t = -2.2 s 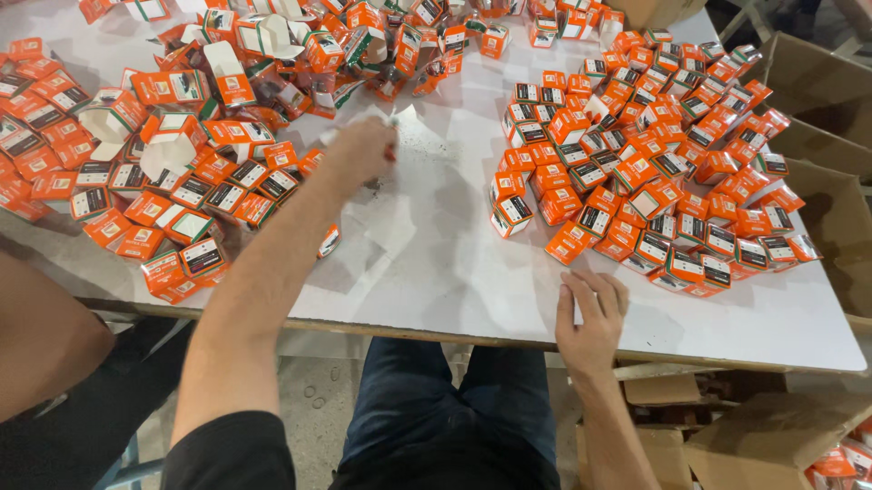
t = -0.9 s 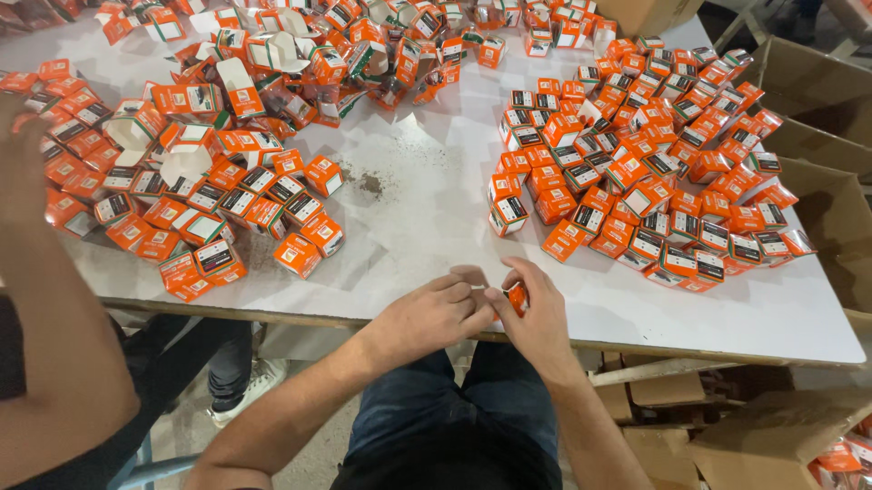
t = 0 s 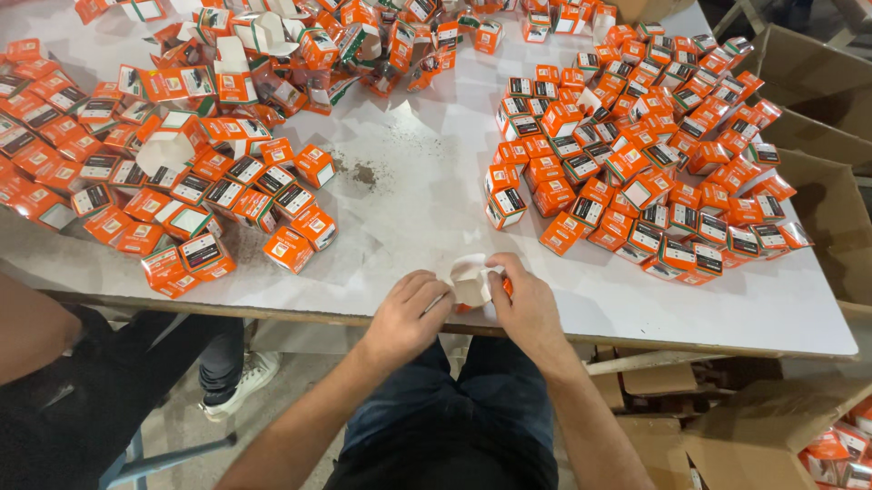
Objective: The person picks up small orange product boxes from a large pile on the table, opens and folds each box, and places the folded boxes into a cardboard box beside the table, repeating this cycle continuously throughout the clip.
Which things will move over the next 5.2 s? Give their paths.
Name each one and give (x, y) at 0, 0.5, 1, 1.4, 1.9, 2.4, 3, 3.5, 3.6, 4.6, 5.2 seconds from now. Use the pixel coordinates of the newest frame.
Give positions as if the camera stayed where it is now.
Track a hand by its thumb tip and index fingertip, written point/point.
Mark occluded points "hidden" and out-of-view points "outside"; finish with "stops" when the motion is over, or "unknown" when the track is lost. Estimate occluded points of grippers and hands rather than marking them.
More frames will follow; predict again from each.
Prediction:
small orange product box: (470, 287) (468, 280) (466, 279) (475, 288) (473, 282) (473, 293) (473, 287) (472, 287) (471, 287) (537, 225) (537, 225)
small orange product box: hidden hidden hidden hidden hidden hidden hidden hidden hidden (465, 252) (487, 266)
orange and clear plastic packet: (505, 286) (517, 298) (468, 282) (471, 293) hidden hidden hidden hidden hidden hidden hidden
orange box with open white flap: hidden hidden hidden hidden hidden hidden hidden hidden hidden (232, 71) (233, 96)
left hand: (448, 316)/(451, 298) (469, 304)/(457, 253) (468, 307)/(460, 253) (474, 317)/(468, 281) (459, 313)/(469, 284) (461, 315)/(466, 291) (452, 311)/(451, 285) (457, 312)/(465, 283) (456, 311)/(469, 291) (456, 258)/(475, 220) (323, 102)/(309, 98)
right hand: (492, 276)/(492, 262) (511, 314)/(529, 275) (479, 296)/(472, 269) (480, 307)/(485, 282) (470, 312)/(476, 286) (475, 310)/(476, 284) (470, 304)/(471, 281) (474, 299)/(472, 285) (474, 310)/(472, 290) (450, 275)/(477, 228) (482, 278)/(549, 243)

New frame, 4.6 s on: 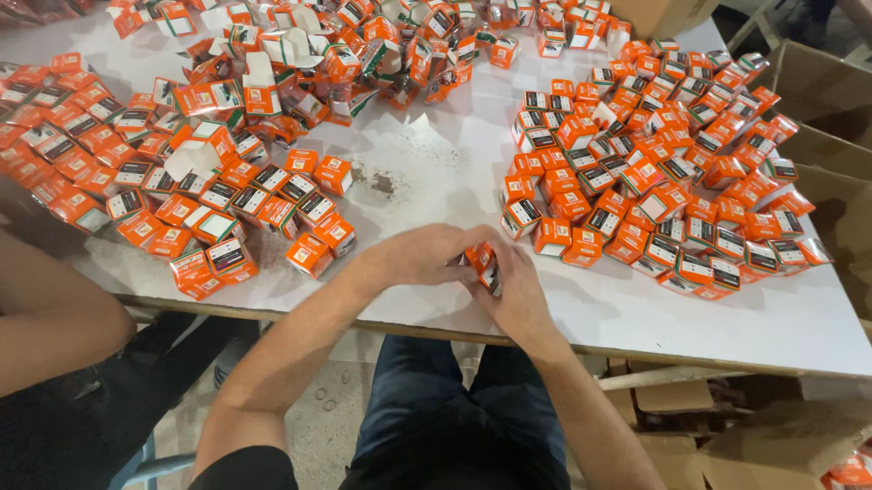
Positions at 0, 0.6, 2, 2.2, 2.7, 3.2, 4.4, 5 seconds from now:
small orange product box: (480, 261) (500, 275) (495, 296) stops
orange and clear plastic packet: hidden hidden (533, 308) (533, 305) (516, 292) (498, 304) hidden hidden
orange box with open white flap: (260, 84) (260, 108) (268, 123) stops
left hand: (469, 267)/(490, 230) (344, 114)/(331, 110) (470, 318)/(470, 303) (494, 328)/(477, 300) (490, 326)/(495, 275) (499, 326)/(496, 288) (486, 328)/(486, 309) (483, 329)/(485, 312)
right hand: (463, 284)/(490, 238) (495, 287)/(563, 253) (517, 295)/(522, 295) (516, 298)/(526, 287) (492, 320)/(502, 288) (510, 307)/(508, 288) (502, 311)/(511, 286) (497, 326)/(494, 304)

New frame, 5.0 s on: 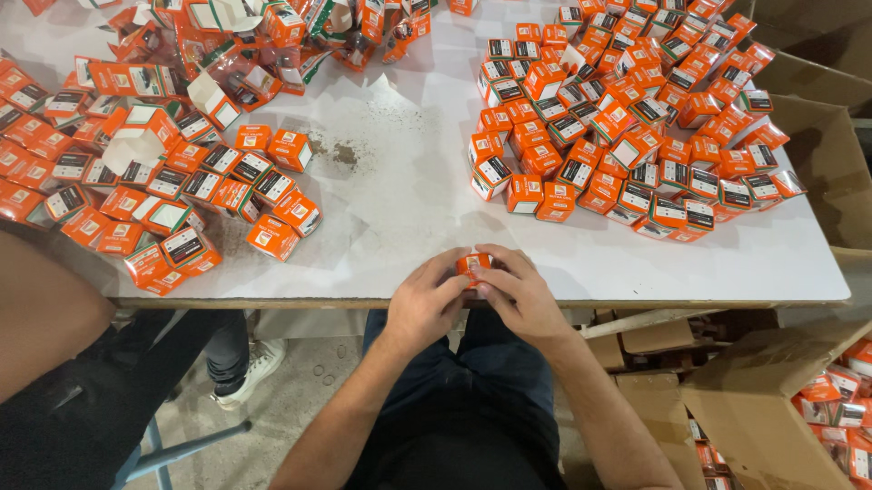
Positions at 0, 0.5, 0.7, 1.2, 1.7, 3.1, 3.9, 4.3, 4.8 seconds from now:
small orange product box: (473, 267) (597, 195) (564, 127) stops
small orange product box: hidden hidden hidden hidden (378, 182) (415, 242) (426, 254) (422, 255) (457, 264)
orange and clear plastic packet: hidden hidden hidden hidden hidden (475, 274) (479, 277) (470, 278) (489, 293)
bunch of orange packets and boxes: (317, 30) (317, 30) (317, 30) (331, 57) (424, 129) (404, 129) stops
left hand: (466, 294)/(466, 278) (386, 134)/(355, 84) outside (274, 32)/(277, 14) (416, 95)/(406, 79) (420, 272)/(394, 236) (432, 287)/(416, 251) (431, 286)/(422, 260) (465, 309)/(473, 263)
right hand: (480, 290)/(475, 268) (592, 196)/(603, 173) (577, 279)/(585, 262) (566, 277)/(572, 261) (536, 271)/(538, 251) (462, 269)/(454, 244) (457, 268)/(463, 255) (448, 274)/(445, 261) (471, 294)/(461, 255)

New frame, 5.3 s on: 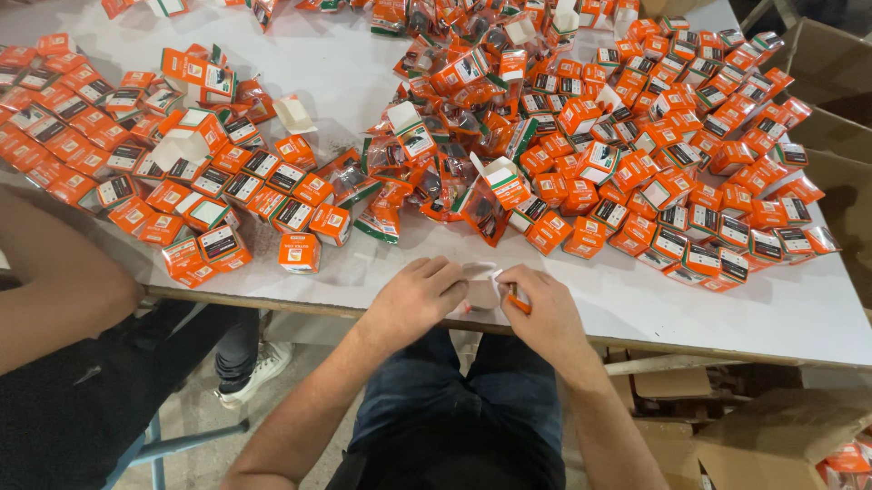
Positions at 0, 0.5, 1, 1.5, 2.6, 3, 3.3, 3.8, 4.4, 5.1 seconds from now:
small orange product box: (477, 289) (495, 279) (494, 273) (494, 278) (494, 281) (495, 274) (494, 284) (492, 288) (576, 254) hidden
orange and clear plastic packet: (516, 299) (531, 285) (540, 272) (507, 284) (494, 282) hidden hidden hidden hidden hidden
orange and clear plastic packet: (484, 214) (484, 214) (484, 214) (484, 214) (484, 214) (484, 214) (484, 214) (484, 214) (484, 214) (463, 301)
left hand: (451, 302)/(460, 285) (493, 306)/(488, 268) (495, 304)/(491, 253) (497, 310)/(498, 255) (478, 312)/(482, 279) (483, 306)/(490, 276) (479, 310)/(481, 287) (474, 310)/(473, 281) (470, 257)/(465, 230) (440, 248)/(459, 215)
right hand: (505, 295)/(504, 280) (514, 291)/(536, 258) (530, 286)/(537, 267) (514, 313)/(493, 285) (496, 294)/(493, 273) (501, 296)/(499, 270) (504, 291)/(496, 268) (498, 300)/(495, 282) (562, 260)/(570, 239) (453, 338)/(457, 268)

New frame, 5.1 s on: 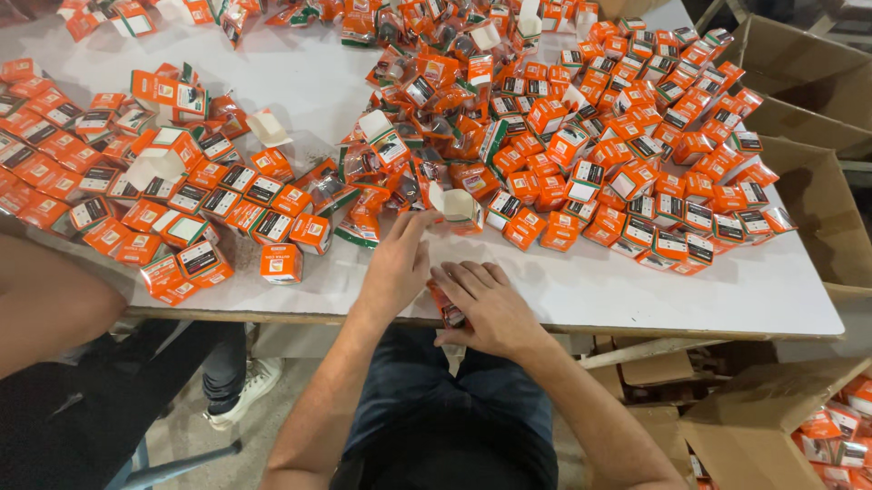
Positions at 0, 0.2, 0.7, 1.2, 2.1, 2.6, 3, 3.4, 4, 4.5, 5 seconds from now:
small orange product box: (459, 210) (458, 214) (475, 291) (469, 279) (467, 280) (472, 279) (475, 279) (476, 281) (477, 288) (475, 290) (574, 200)
orange and clear plastic packet: (447, 302) (456, 321) (517, 294) (503, 283) (482, 283) (478, 287) (478, 286) hidden hidden hidden hidden
left hand: (422, 252)/(439, 218) (454, 234)/(464, 211) (457, 317)/(467, 307) (463, 316)/(456, 295) (479, 309)/(471, 263) (477, 312)/(475, 271) (472, 314)/(468, 281) (472, 309)/(472, 288) (469, 309)/(460, 275) (468, 315)/(469, 301) (409, 220)/(401, 189)
right hand: (440, 340)/(441, 271) (447, 330)/(459, 309) (490, 285)/(509, 285) (492, 271)/(492, 262) (495, 309)/(471, 287) (483, 287)/(484, 272) (482, 309)/(485, 281) (492, 298)/(496, 269) (486, 306)/(482, 286) (486, 320)/(482, 294) (572, 222)/(580, 208)

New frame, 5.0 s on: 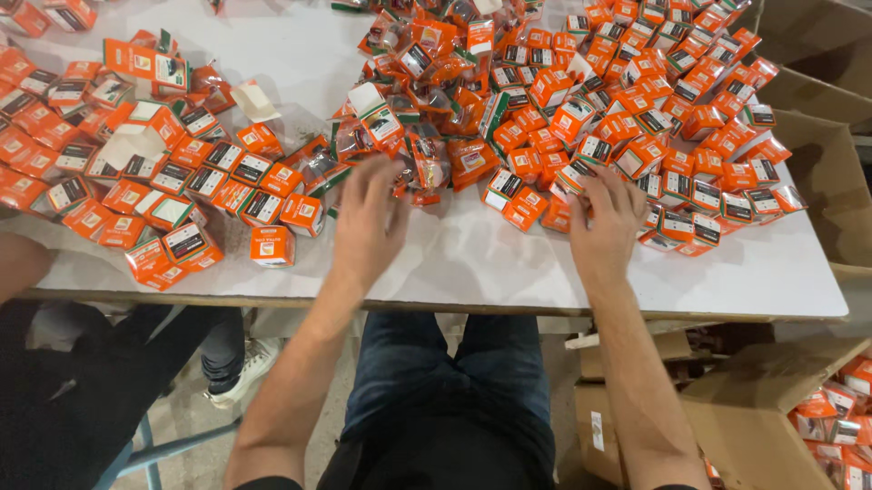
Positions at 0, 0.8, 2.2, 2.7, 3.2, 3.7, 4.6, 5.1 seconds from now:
small orange product box: (376, 118) (387, 243) (471, 264) (475, 269) (480, 267) (467, 261) (467, 263) (472, 277)
orange and clear plastic packet: hidden (454, 260) (507, 262) (490, 266) (491, 270) hidden hidden hidden
left hand: (406, 199)/(397, 166) (397, 274)/(379, 256) (475, 288)/(467, 246) (478, 288)/(476, 242) (482, 290)/(483, 252) (471, 287)/(463, 263) (461, 290)/(457, 269) (461, 297)/(450, 275)
right hand: (575, 200)/(584, 186) (449, 273)/(451, 254) (500, 289)/(509, 252) (494, 289)/(484, 266) (501, 294)/(497, 263) (480, 279)/(472, 254) (477, 272)/(476, 255) (474, 295)/(471, 270)

